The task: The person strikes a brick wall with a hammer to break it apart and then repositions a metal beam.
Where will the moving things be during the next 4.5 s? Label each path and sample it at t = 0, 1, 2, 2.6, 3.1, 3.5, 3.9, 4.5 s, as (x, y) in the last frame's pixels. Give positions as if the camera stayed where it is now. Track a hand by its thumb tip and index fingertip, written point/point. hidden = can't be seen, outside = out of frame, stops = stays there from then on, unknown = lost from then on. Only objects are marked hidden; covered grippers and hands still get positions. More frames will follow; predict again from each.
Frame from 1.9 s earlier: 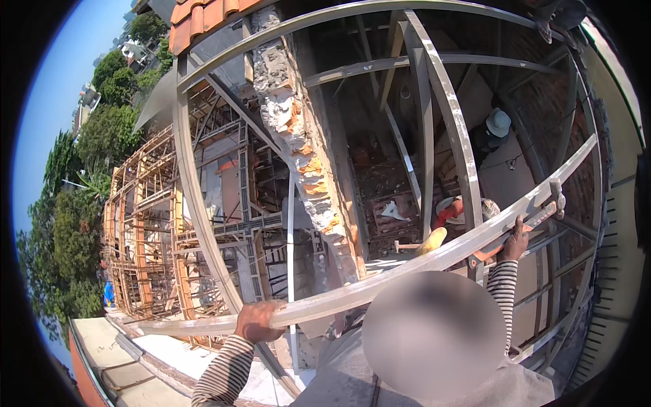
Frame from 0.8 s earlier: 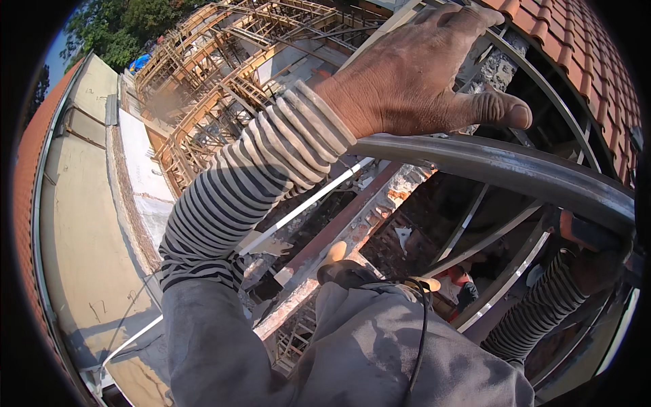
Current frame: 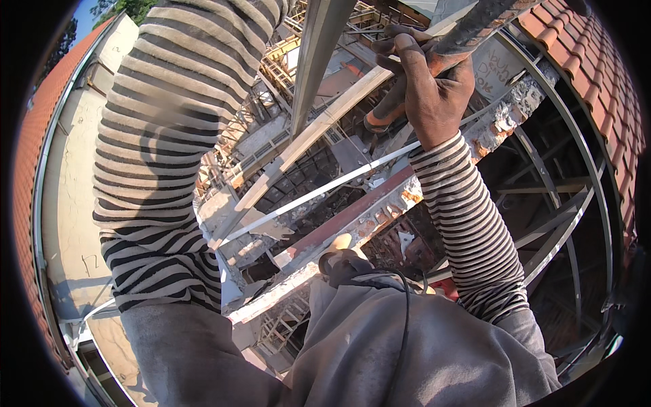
long gray metal beam: (321, 36) (178, 115) (173, 142) (196, 173) (180, 150) (186, 123) (265, 118) hidden
hammer with orange and black handle: (442, 56) (448, 255) (436, 274) (433, 275) (428, 272) (426, 273) (425, 278) (429, 287)
right hand: (408, 50)/(416, 38) (436, 278)/(442, 275) (424, 295)/(428, 289) (424, 294)/(429, 292) (424, 286)/(429, 290) (427, 289)/(429, 294) (423, 294)/(426, 295) (426, 305)/(428, 307)

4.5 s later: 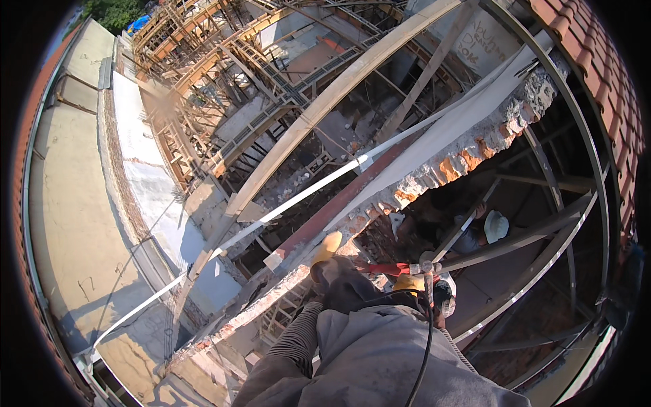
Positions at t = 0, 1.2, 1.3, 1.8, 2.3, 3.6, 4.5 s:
hammer with orange and black handle: (429, 290) (418, 299) (421, 306) (486, 316) (519, 290) stops
left hand: (330, 301)/(319, 299) (346, 212)/(337, 221) (352, 205)/(343, 213) (364, 243)/(358, 242) (358, 232)/(352, 232) (468, 258)/(448, 249) (546, 300)/(559, 273)
right hand: (426, 310)/(428, 310) (419, 317)/(421, 318) (416, 325)/(420, 324) (478, 322)/(474, 324) (513, 294)/(513, 300) (505, 296)/(510, 302) (505, 295)/(510, 302)

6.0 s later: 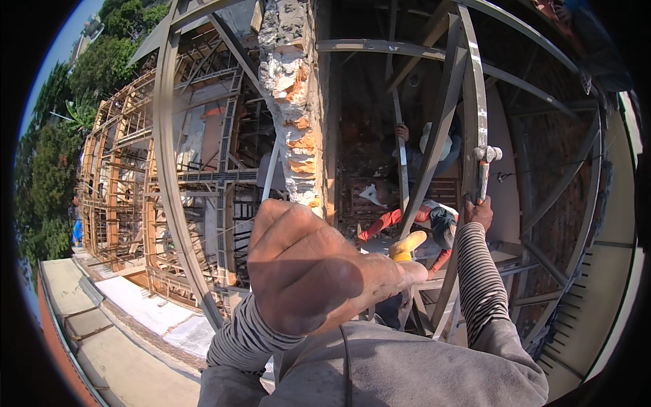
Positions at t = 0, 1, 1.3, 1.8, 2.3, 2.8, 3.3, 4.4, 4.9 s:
hammer with orange and black handle: (481, 183) (480, 184) (482, 184) (480, 180) (496, 184) (508, 189) (508, 198) (491, 196) (479, 194)
left hand: (403, 281)/(370, 280) (356, 268)/(344, 255) (335, 282)/(325, 274) (315, 269)/(302, 263) (178, 171)/(152, 175) (171, 158)/(163, 167) (167, 162)/(159, 173) (166, 163)/(155, 172) (198, 138)/(183, 138)
right hand: (469, 202)/(481, 202) (466, 204)/(479, 204) (468, 202)/(480, 202) (469, 197)/(482, 200) (480, 197)/(494, 196) (502, 199)/(499, 198) (495, 196)/(497, 205) (483, 196)/(487, 205) (473, 197)/(481, 207)

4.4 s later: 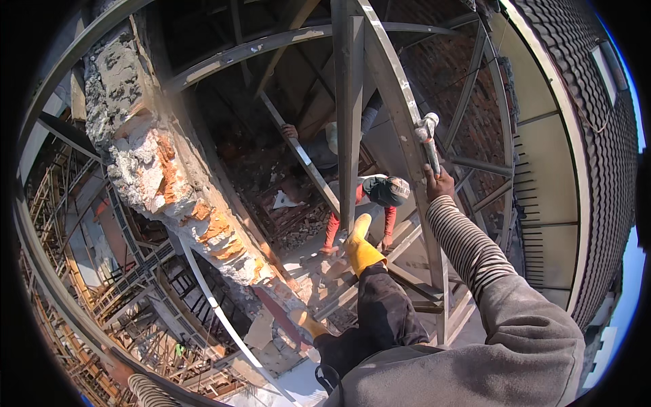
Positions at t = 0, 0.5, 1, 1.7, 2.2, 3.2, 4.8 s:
hammer with orange and black handle: (433, 161) (422, 166) (423, 166) (424, 165) (425, 166) (432, 154) (353, 274)
left hand: (104, 341)/(104, 353) (107, 302)/(95, 309) (104, 278)/(89, 283) (106, 283)/(96, 290) (104, 305)/(99, 314) (93, 342)/(98, 348) (89, 341)/(91, 346)
right hand: (427, 167)/(432, 170) (419, 174)/(429, 176) (417, 171)/(428, 175) (418, 169)/(428, 173) (418, 170)/(429, 176) (425, 163)/(438, 167) (354, 285)/(355, 290)

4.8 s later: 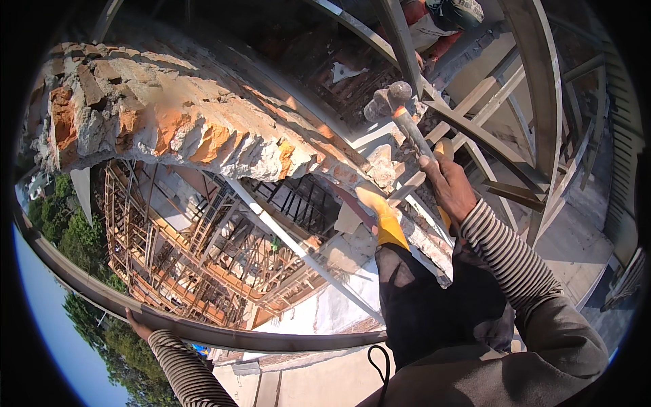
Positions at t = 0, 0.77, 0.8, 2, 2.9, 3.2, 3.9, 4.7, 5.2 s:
hammer with orange and black handle: (419, 142) (358, 174) (360, 169) (355, 169) (317, 185) (295, 203) (323, 191) (300, 204) (304, 202)
right hand: (422, 161)/(427, 170) (343, 175)/(348, 177) (349, 170)/(353, 172) (334, 184)/(337, 174) (313, 198)/(317, 196) (290, 188)/(293, 202) (321, 167)/(316, 186) (295, 186)/(297, 206) (299, 183)/(301, 202)

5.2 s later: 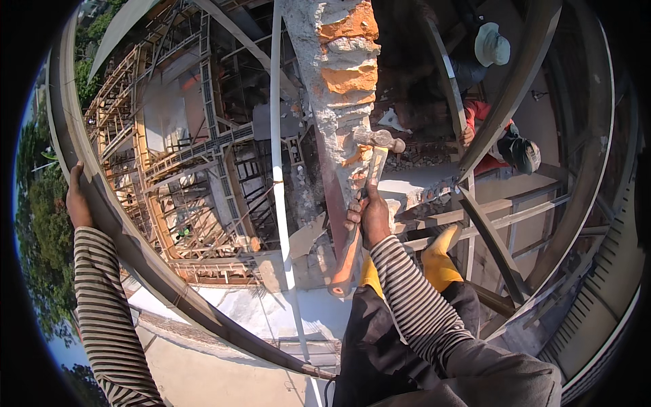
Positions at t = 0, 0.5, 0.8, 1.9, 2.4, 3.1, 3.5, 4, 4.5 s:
hammer with orange and black handle: (366, 198) (382, 196) (353, 194) (396, 191) (400, 196) (359, 197) (352, 195) (364, 193) (372, 193)
right hand: (377, 179)/(361, 197) (393, 175)/(376, 192) (360, 182)/(351, 200) (411, 175)/(393, 190) (415, 181)/(393, 194) (365, 179)/(353, 199) (361, 180)/(353, 200) (367, 174)/(360, 192) (376, 178)/(364, 197)

